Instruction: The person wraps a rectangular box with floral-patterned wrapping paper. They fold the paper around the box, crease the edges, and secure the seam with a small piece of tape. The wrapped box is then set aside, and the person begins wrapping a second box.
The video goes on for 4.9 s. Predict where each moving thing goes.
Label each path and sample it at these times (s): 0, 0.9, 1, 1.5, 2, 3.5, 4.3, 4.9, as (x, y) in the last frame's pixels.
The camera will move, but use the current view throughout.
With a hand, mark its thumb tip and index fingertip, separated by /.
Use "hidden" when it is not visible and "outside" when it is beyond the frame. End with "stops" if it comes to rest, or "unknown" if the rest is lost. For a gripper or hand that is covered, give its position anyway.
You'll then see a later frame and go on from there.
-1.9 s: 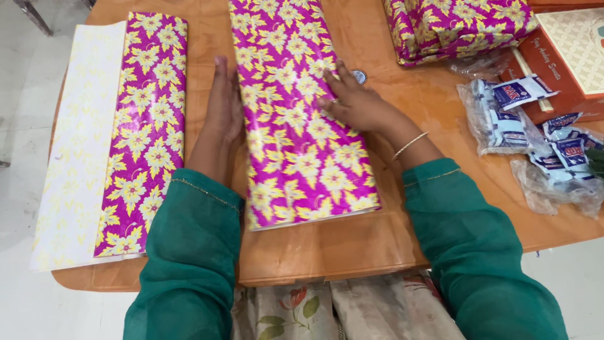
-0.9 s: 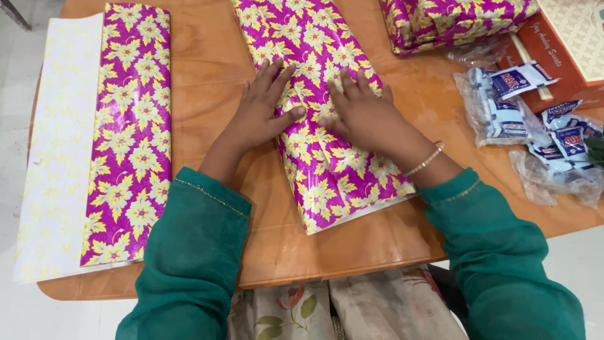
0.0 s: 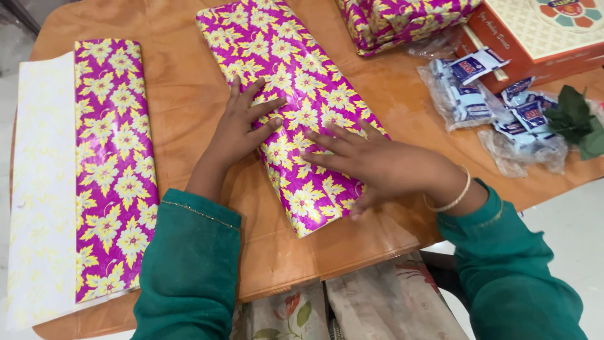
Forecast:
folded bundle of magenta floral wrapping paper: (297, 109) (274, 97) (273, 96) (281, 96) (278, 96) (280, 94) (277, 95) (278, 100)
left hand: (280, 123)/(281, 103) (251, 104)/(248, 82) (251, 105)/(249, 84) (250, 104)/(241, 89) (252, 112)/(251, 91) (180, 87)/(187, 78) (188, 81)/(205, 89) (217, 82)/(224, 87)
right hand: (350, 216)/(300, 155) (303, 183)/(266, 129) (284, 165)/(266, 117) (273, 148)/(285, 112) (315, 105)/(307, 78) (302, 78)/(314, 52) (304, 78)/(298, 72) (303, 97)/(302, 68)

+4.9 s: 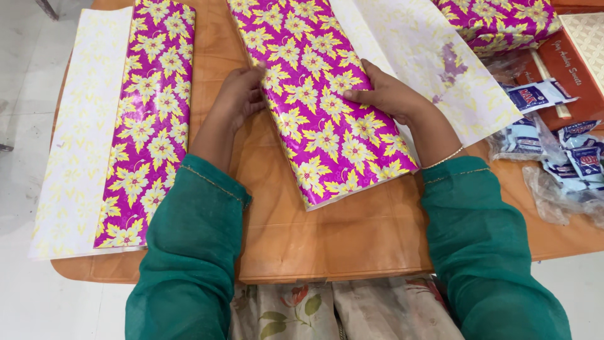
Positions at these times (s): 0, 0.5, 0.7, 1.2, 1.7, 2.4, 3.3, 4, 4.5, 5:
folded bundle of magenta floral wrapping paper: (318, 93) (310, 100) (310, 108) (316, 109) (306, 112) (303, 108) (311, 101) (304, 105) (307, 107) (309, 98)
left hand: (263, 63)/(268, 69) (259, 62)/(253, 86) (260, 68)/(252, 90) (268, 75)/(249, 90) (350, 147)/(339, 99) (351, 153)/(354, 120) (280, 93)/(258, 66) (265, 93)/(251, 69) (259, 89)/(245, 68) (263, 84)/(252, 66)
right hand: (344, 94)/(349, 65) (346, 108)/(342, 77) (352, 111)/(347, 88) (349, 107)/(357, 89) (343, 87)/(348, 82) (338, 86)/(344, 72) (351, 80)/(350, 65) (338, 80)/(338, 63) (339, 79)/(340, 59) (345, 68)/(345, 50)

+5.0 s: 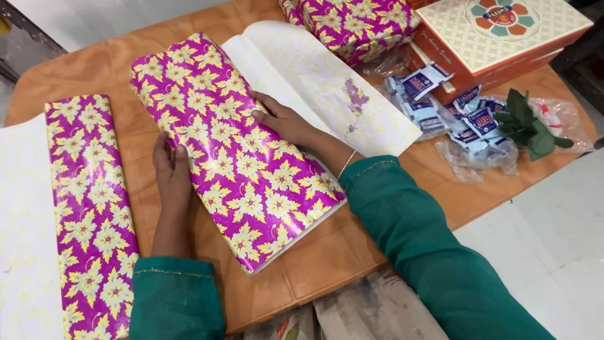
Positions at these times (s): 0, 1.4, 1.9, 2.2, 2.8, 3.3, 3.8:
folded bundle of magenta floral wrapping paper: (231, 146) (229, 153) (236, 156) stops
left hand: (181, 148)/(167, 133) (174, 152)/(160, 135) (159, 151)/(151, 136) (139, 152)/(145, 138) (124, 152)/(133, 139) (119, 151)/(137, 135) (141, 143)/(138, 133)
right hand: (252, 112)/(249, 94) (237, 149)/(240, 111) (264, 106)/(271, 92) (275, 107)/(278, 100) (267, 101)/(258, 94) (275, 90)/(265, 99) (260, 100)/(250, 97)

